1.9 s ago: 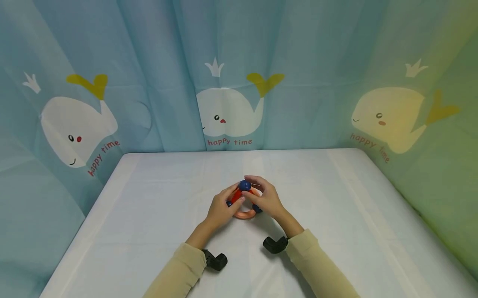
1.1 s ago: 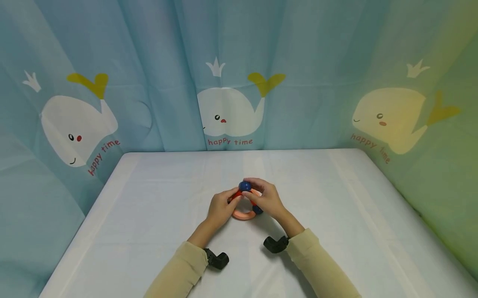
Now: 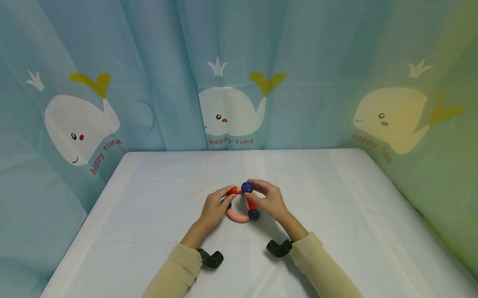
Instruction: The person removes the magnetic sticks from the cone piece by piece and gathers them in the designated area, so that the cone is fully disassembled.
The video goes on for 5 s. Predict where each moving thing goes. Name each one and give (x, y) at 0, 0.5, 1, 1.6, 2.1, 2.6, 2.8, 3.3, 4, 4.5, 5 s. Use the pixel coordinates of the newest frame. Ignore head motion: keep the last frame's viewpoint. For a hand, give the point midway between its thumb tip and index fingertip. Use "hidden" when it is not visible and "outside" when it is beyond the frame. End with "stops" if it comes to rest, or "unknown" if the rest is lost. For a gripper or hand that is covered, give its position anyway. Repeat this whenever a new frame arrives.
blue magnetic ball: (247, 188) (247, 194) (247, 196) (247, 196) (246, 196) (245, 196) (246, 196) (249, 191) (251, 192) (248, 195) (243, 197)
red magnetic stick: (251, 204) (248, 210) (247, 212) (247, 212) (247, 211) (246, 210) (246, 210) (245, 209) (239, 207) (235, 205) (229, 204)
left hand: (245, 192) (243, 192) (243, 193) (241, 196) (254, 207) (259, 207) (259, 207) (257, 208) (252, 205) (247, 204) (243, 204)

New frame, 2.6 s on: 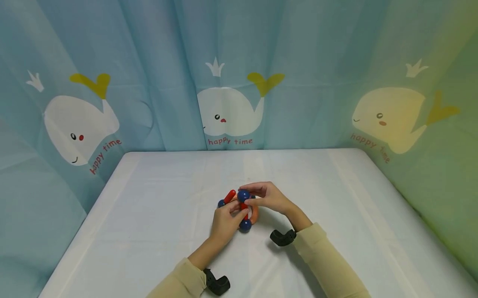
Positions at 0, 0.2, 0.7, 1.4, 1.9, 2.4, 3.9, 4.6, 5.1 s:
blue magnetic ball: (243, 195) (243, 196) (247, 191) (249, 191) (246, 195) (241, 197) (236, 195) (258, 180) (265, 175)
red magnetic stick: (229, 196) (229, 196) (231, 193) (235, 189) (236, 187) (235, 187) (228, 187) stops
red magnetic stick: (244, 209) (244, 210) (243, 209) (237, 206) (233, 204) (228, 203) stops
left hand: (257, 206) (257, 206) (255, 208) (250, 205) (245, 204) (241, 204) (246, 207) stops
right hand: (253, 196) (253, 195) (256, 192) (258, 192) (255, 195) (249, 196) (246, 195) (267, 179) (273, 176)

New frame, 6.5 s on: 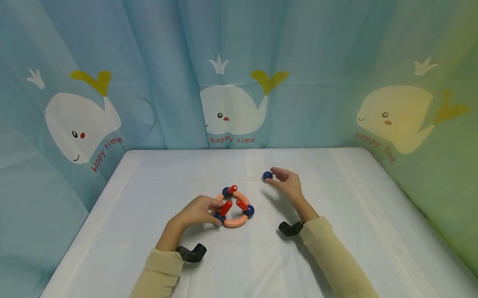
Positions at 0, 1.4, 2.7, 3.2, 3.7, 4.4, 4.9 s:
red magnetic stick: (226, 208) (235, 198) (243, 200) (261, 195) (268, 196) stops
ring of curved peach sticks and blue balls: (233, 209) (235, 198) stops
left hand: (233, 216) (246, 207) (247, 208) (246, 208) (246, 208) (246, 208) (243, 212)
right hand: (278, 175) (248, 203) (251, 201) (269, 197) (276, 197) (277, 199) (281, 192)

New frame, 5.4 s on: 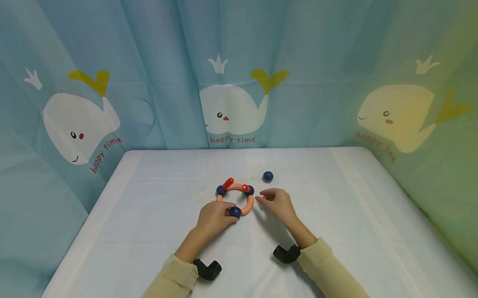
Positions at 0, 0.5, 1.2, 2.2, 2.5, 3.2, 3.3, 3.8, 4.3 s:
red magnetic stick: (228, 183) (220, 184) (220, 188) (222, 191) (223, 191) (223, 191) (221, 193) (235, 196) (263, 192)
left hand: (246, 213) (246, 211) (232, 193) (228, 199) stops
right hand: (268, 197) (264, 199) (246, 198) (230, 193) (230, 193) (229, 193) (229, 195) (242, 198) (272, 193)

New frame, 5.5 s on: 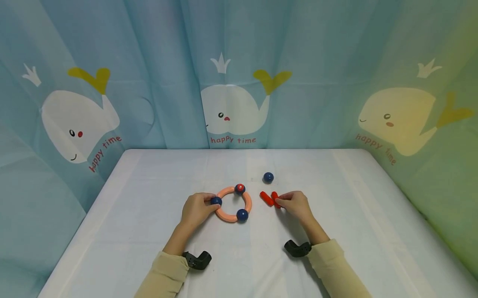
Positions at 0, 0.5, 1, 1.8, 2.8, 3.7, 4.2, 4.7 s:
red magnetic stick: (240, 188) (240, 188) (240, 188) (240, 188) (239, 190) (255, 182) (279, 186) (289, 195)
left hand: (227, 201) (227, 200) (227, 200) (231, 196) (251, 191) stops
right hand: (287, 201) (282, 194) (280, 198) (283, 191) (247, 192) (261, 184) (286, 187) (297, 197)

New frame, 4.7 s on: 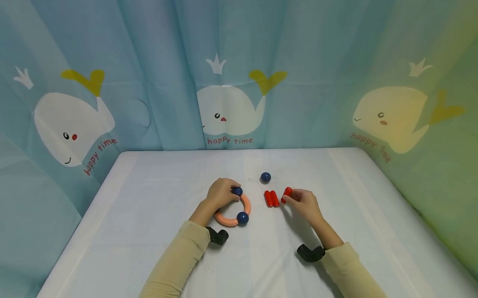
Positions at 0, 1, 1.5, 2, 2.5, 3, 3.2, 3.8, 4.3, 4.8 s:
left hand: (250, 192) (250, 192) (250, 192) (246, 191) (242, 212) (240, 224) (238, 225) (240, 227) (239, 233) (243, 221)
right hand: (294, 196) (291, 196) (290, 196) (294, 193) (282, 195) (254, 210) (250, 217) (253, 216) (256, 210) (254, 211)

